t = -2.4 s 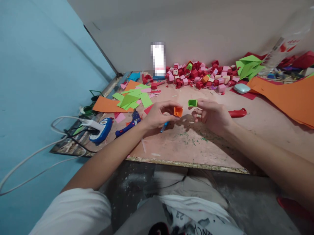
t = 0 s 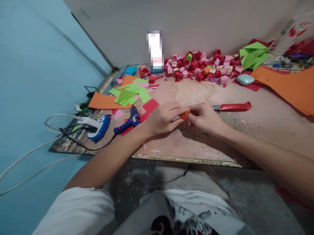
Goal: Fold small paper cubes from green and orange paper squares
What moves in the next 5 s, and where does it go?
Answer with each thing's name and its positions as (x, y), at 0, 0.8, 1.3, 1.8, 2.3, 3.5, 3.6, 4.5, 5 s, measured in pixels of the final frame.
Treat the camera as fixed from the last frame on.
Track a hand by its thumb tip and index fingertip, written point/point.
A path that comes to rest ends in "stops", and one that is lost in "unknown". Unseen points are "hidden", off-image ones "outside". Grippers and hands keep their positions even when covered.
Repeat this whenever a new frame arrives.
small orange paper box: (184, 116) (185, 116) (180, 105) (179, 107) (177, 110) (180, 109) (179, 108) (183, 121) (183, 121)
left hand: (184, 119)/(190, 112) (185, 120)/(191, 113) (179, 111)/(180, 101) (180, 111)/(178, 105) (179, 115)/(180, 107) (178, 112)/(182, 105) (178, 111)/(181, 102) (133, 72)/(138, 90) (121, 121)/(124, 119)
right hand: (188, 117)/(185, 123) (189, 117)/(185, 123) (192, 103)/(186, 98) (185, 109)/(184, 109) (182, 117)/(177, 114) (182, 115)/(180, 120) (183, 113)/(180, 118) (190, 109)/(187, 114) (200, 105)/(198, 109)

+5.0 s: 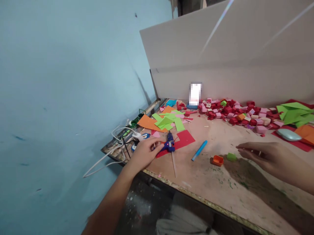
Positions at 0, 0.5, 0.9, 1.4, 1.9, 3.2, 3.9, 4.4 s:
small green paper box: (232, 157) (232, 157) (232, 157) (232, 156) (229, 156) (238, 145) (229, 155) (228, 155)
right hand: (240, 150)/(236, 153) (239, 153)/(232, 155) (241, 149)/(235, 151) (236, 157)/(229, 157) (236, 158)/(230, 158) (244, 145)/(243, 147) (234, 155)/(230, 157) (233, 156)/(229, 157)

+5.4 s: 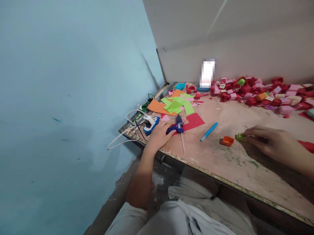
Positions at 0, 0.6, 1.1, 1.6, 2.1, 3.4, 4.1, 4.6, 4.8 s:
small green paper box: (239, 136) (240, 136) (241, 136) (241, 136) (241, 136) (249, 133) stops
triangular green paper piece: (174, 105) (174, 105) (174, 98) (174, 91) (172, 81) hidden hidden hidden hidden
left hand: (175, 130)/(176, 123) (175, 129)/(175, 122) (180, 100)/(182, 97) (176, 93)/(176, 93) (170, 81)/(167, 81) (171, 109)/(174, 103) (168, 94)/(168, 93) (175, 111)/(177, 106) (182, 108)/(183, 103)
right hand: (248, 137)/(242, 137) (247, 137)/(241, 138) (249, 135)/(243, 136) (249, 134)/(242, 136) (249, 135)/(243, 136) (257, 130)/(250, 132) (255, 133)/(249, 135) stops

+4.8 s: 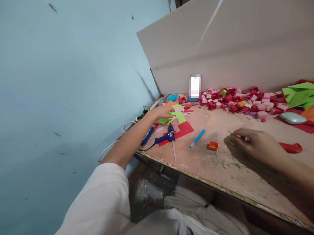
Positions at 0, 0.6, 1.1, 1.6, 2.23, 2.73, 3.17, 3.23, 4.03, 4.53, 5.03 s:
small orange paper box: (213, 146) (213, 146) (213, 145) (215, 137) stops
green paper strip: (180, 117) (181, 108) (209, 120) (209, 159) (204, 159) (204, 162) (203, 159) (203, 159) (204, 154) (206, 148) (205, 146)
red utility knife: (288, 148) (288, 148) (288, 148) (273, 143) (260, 139) (221, 159) (225, 161) (225, 161) (257, 157) (264, 160) (264, 160)
left hand: (173, 118)/(175, 114) (175, 109)/(175, 102) (188, 129)/(192, 120) (208, 177)/(215, 158) (209, 172)/(207, 147) (208, 172)/(205, 147) (208, 169)/(204, 144) (207, 169)/(203, 143) (203, 169)/(209, 160) (203, 160)/(209, 149) (199, 168)/(204, 163)
right hand: (234, 137)/(231, 139) (239, 138)/(234, 137) (215, 149)/(210, 149) (243, 133)/(239, 130) (268, 144)/(269, 143) (227, 162)/(229, 171) unknown

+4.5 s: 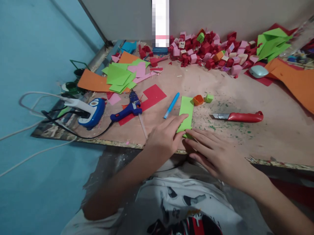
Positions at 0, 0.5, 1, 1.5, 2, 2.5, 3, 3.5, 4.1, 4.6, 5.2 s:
green paper strip: (186, 116) (185, 114) (184, 110) (186, 113) (191, 116) (184, 129) (184, 129) (183, 128) (183, 127) stops
left hand: (182, 130)/(187, 117) (177, 140)/(182, 133) (182, 145)/(183, 131) (182, 145)/(185, 133) (183, 146)/(188, 133) (180, 142)/(181, 139) (180, 154)/(183, 142) (182, 162)/(184, 146) (184, 163)/(184, 146) (188, 167)/(187, 146) (189, 167)/(188, 147)
right hand: (193, 154)/(183, 143) (190, 145)/(181, 132) (187, 141)/(180, 128) (189, 140)/(182, 130) (193, 136)/(188, 129) (193, 145)/(184, 138) (194, 144)/(184, 138) (193, 143)/(184, 136) (192, 143)/(183, 134) stops

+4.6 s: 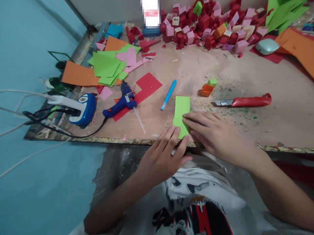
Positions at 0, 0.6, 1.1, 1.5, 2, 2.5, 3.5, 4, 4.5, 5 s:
green paper strip: (181, 117) (182, 115) (182, 117) (183, 117) (185, 118) (185, 124) (193, 132) (191, 133) (190, 136) (196, 133)
left hand: (189, 158)/(187, 137) (190, 159)/(189, 138) (189, 158)/(187, 141) (184, 142)/(185, 133) (184, 129)/(188, 115) (180, 130)/(191, 132) (185, 133)/(187, 131) (184, 132)/(185, 130) (183, 130)/(183, 133) (186, 132)/(187, 131)

